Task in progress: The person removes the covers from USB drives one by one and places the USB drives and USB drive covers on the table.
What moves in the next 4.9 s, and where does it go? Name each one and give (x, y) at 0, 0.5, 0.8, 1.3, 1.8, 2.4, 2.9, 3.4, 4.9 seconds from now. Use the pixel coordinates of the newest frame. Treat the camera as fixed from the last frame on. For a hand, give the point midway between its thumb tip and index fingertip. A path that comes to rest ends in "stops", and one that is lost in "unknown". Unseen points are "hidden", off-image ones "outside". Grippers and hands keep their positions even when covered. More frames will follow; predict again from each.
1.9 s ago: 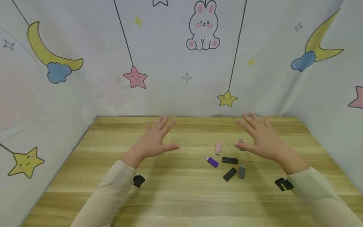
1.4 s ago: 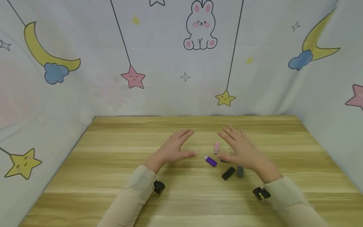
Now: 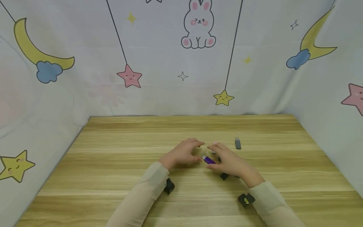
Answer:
purple USB drive: (209, 160) (209, 160) (209, 160) (208, 160) (208, 160) (208, 160) (204, 154) (195, 152) (193, 154)
clear USB cap: (204, 157) (204, 157) (204, 157) (204, 157) (203, 157) (203, 158) (198, 152) (189, 151) (187, 154)
left hand: (200, 150) (201, 153) (201, 153) (201, 155) (200, 158) (200, 158) (195, 153) (188, 152) (187, 156)
right hand: (204, 155) (203, 157) (204, 158) (205, 160) (204, 161) (205, 161) (201, 155) (192, 154) (186, 155)

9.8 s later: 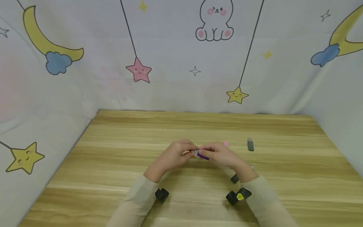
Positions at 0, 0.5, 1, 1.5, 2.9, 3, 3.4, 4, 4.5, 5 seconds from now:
purple USB drive: (202, 156) (196, 141) (188, 126) (186, 124) (182, 135) stops
clear USB cap: (194, 151) (188, 137) (178, 122) (174, 122) (173, 133) stops
left hand: (195, 151) (188, 138) (180, 123) (173, 122) (172, 133) (173, 133) (173, 133) (173, 134) (173, 133) (181, 128)
right hand: (194, 151) (188, 137) (181, 123) (180, 120) (177, 131) (177, 131) (177, 132) (177, 132) (179, 130) (191, 129)

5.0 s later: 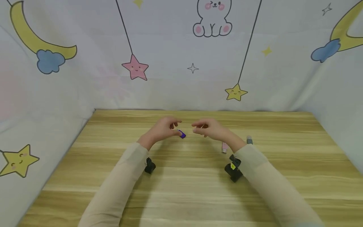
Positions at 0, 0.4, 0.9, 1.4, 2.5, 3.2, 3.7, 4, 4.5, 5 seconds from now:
black USB drive: (241, 172) (241, 172) (241, 172) (241, 172) (239, 174) (239, 175) (238, 174) (238, 172) (236, 167) (225, 163)
black USB cap: (234, 179) (234, 179) (234, 179) (234, 179) (233, 178) (233, 177) (231, 175) (230, 173) (226, 167) (216, 162)
left hand: (180, 127) (197, 135) (214, 150) (226, 165) (230, 175) (228, 180) (225, 178) (224, 176) (224, 169) (213, 163)
right hand: (189, 128) (207, 132) (225, 144) (235, 160) (232, 171) (230, 175) (229, 174) (227, 173) (225, 166) (216, 162)

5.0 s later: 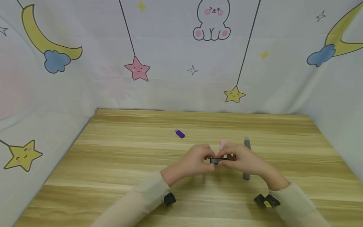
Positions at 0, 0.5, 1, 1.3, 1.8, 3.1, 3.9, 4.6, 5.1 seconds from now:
black USB drive: (221, 160) (208, 154) (198, 152) (197, 153) (197, 155) (195, 158) stops
black USB cap: (213, 161) (201, 154) (191, 152) (190, 154) (190, 155) (191, 159) (190, 160) (190, 160) (188, 158)
left hand: (211, 162) (199, 156) (189, 154) (188, 155) (188, 157) (192, 160) stops
right hand: (214, 160) (201, 154) (192, 152) (190, 154) (191, 156) (190, 159) stops

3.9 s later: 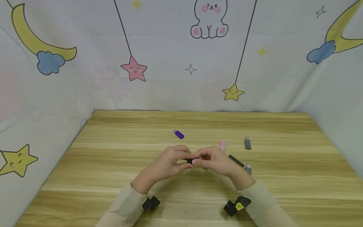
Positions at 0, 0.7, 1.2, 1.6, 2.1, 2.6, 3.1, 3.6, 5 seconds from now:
black USB drive: (194, 160) (194, 160) (196, 160) (195, 159) (197, 158) (198, 149) (202, 136) (205, 128) (202, 127)
black USB cap: (189, 161) (189, 162) (187, 160) (186, 159) (187, 158) (188, 147) (188, 136) (191, 126) (193, 127)
left hand: (191, 162) (191, 163) (189, 161) (188, 161) (189, 160) (190, 150) (190, 138) (193, 127) (192, 129)
right hand: (189, 162) (189, 162) (188, 160) (188, 159) (189, 159) (192, 149) (196, 137) (199, 126) (198, 126)

